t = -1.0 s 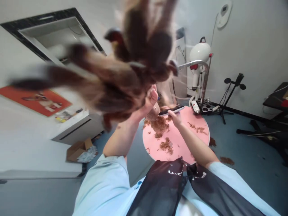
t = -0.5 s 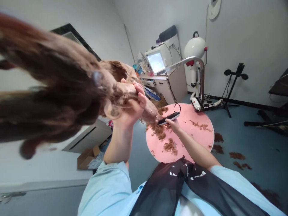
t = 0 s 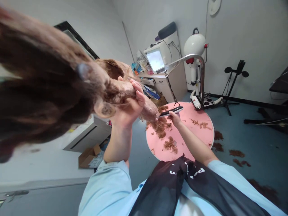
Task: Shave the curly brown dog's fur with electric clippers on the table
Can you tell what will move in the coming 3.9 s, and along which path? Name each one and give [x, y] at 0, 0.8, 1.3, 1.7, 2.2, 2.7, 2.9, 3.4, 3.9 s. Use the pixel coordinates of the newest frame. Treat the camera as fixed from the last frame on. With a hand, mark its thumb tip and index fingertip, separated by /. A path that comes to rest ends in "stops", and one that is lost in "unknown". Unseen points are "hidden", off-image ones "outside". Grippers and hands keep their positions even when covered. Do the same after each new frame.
black and white electric clippers: [171, 112] [163, 133] [155, 130] [166, 122] [167, 125] [164, 122] [172, 115] [167, 114] [170, 119]
brown dog: [126, 91] [130, 93] [133, 91] [128, 92] [127, 93] [127, 91] [127, 91] [128, 90] [130, 89]
left hand: [120, 80]/[127, 74] [122, 83]/[131, 75] [120, 84]/[131, 78] [120, 83]/[128, 77] [119, 82]/[126, 77] [114, 83]/[124, 83] [113, 84]/[123, 85] [114, 84]/[121, 85] [114, 80]/[121, 86]
right hand: [167, 113]/[166, 113] [157, 134]/[160, 127] [154, 133]/[153, 129] [162, 127]/[165, 122] [162, 125]/[164, 122] [161, 124]/[163, 121] [167, 115]/[166, 116] [165, 116]/[165, 115] [166, 119]/[167, 118]

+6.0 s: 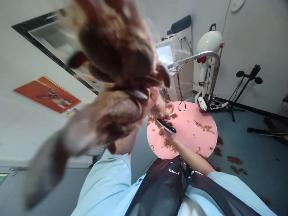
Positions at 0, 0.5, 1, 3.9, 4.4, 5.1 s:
black and white electric clippers: [166, 125] [167, 123] hidden [168, 120] [165, 124] [163, 124]
brown dog: [140, 93] [137, 89] [135, 85] [138, 79] [138, 80] [138, 78]
right hand: [160, 126]/[164, 122] [164, 121]/[165, 120] unknown

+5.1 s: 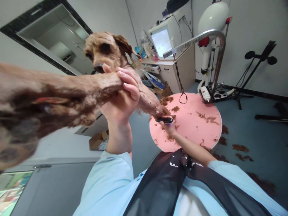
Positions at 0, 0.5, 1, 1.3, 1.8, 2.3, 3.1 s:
black and white electric clippers: [165, 120] [167, 122] [169, 120] [169, 120] [169, 123] [161, 131] [163, 124]
brown dog: [125, 75] [126, 76] [126, 74] [128, 75] [128, 75] [127, 74] [131, 78]
left hand: [104, 65]/[121, 71] [105, 65]/[121, 70] [104, 66]/[120, 71] [104, 64]/[123, 73] [104, 64]/[124, 73] [102, 69]/[113, 71] [104, 80]/[107, 78]
right hand: [162, 123]/[165, 119] [164, 123]/[167, 119] [167, 121]/[168, 118] [167, 121]/[168, 119] [167, 125]/[169, 122] [164, 136]/[159, 131] [165, 128]/[159, 124]

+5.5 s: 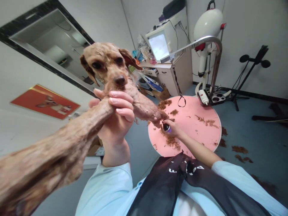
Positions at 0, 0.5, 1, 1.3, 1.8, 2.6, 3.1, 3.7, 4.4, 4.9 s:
right hand: [163, 127]/[161, 123] [164, 130]/[158, 127] [161, 128]/[158, 124] [162, 128]/[160, 124] [164, 129]/[159, 125] [164, 128]/[161, 124] [166, 129]/[163, 126] [166, 130]/[161, 126] [165, 133]/[161, 130] [167, 132]/[163, 131]

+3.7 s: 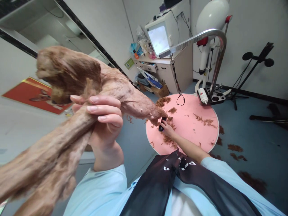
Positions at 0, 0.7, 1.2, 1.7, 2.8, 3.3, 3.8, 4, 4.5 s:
black and white electric clippers: [162, 124] [161, 127] [163, 129] [172, 113] [170, 113] [166, 114] [160, 114] [162, 114] [145, 110]
brown dog: [112, 88] [112, 87] [112, 89] [112, 89] [108, 95] [104, 92] [100, 89] [95, 91] [114, 84]
left hand: [70, 89]/[77, 100] [73, 91]/[80, 100] [81, 93]/[91, 97] [78, 95]/[83, 100] [87, 102]/[93, 104] unknown
right hand: [163, 129]/[159, 124] [163, 132]/[158, 129] [165, 131]/[161, 130] [166, 112]/[167, 110] [166, 114]/[169, 112] unknown

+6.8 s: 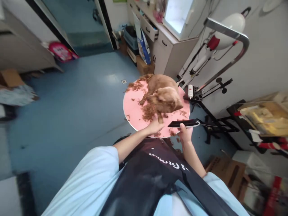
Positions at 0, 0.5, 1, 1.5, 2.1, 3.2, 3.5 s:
black and white electric clippers: [184, 124] [165, 125] [150, 124] [147, 113] [142, 116] [143, 125] [113, 113]
brown dog: [162, 94] [165, 100] [162, 113] [159, 109] [157, 107] [154, 94] [150, 93]
left hand: [166, 127]/[163, 128] [156, 144]/[146, 144] [134, 139]/[125, 137] [126, 133]/[116, 131] [120, 130]/[113, 131] [136, 93]/[141, 90] [139, 90]/[136, 90]
right hand: [181, 125]/[183, 123] [163, 124]/[165, 123] [150, 121]/[152, 119] [145, 113]/[146, 111] [137, 114]/[144, 113] [140, 121]/[145, 122] [117, 109]/[116, 105]

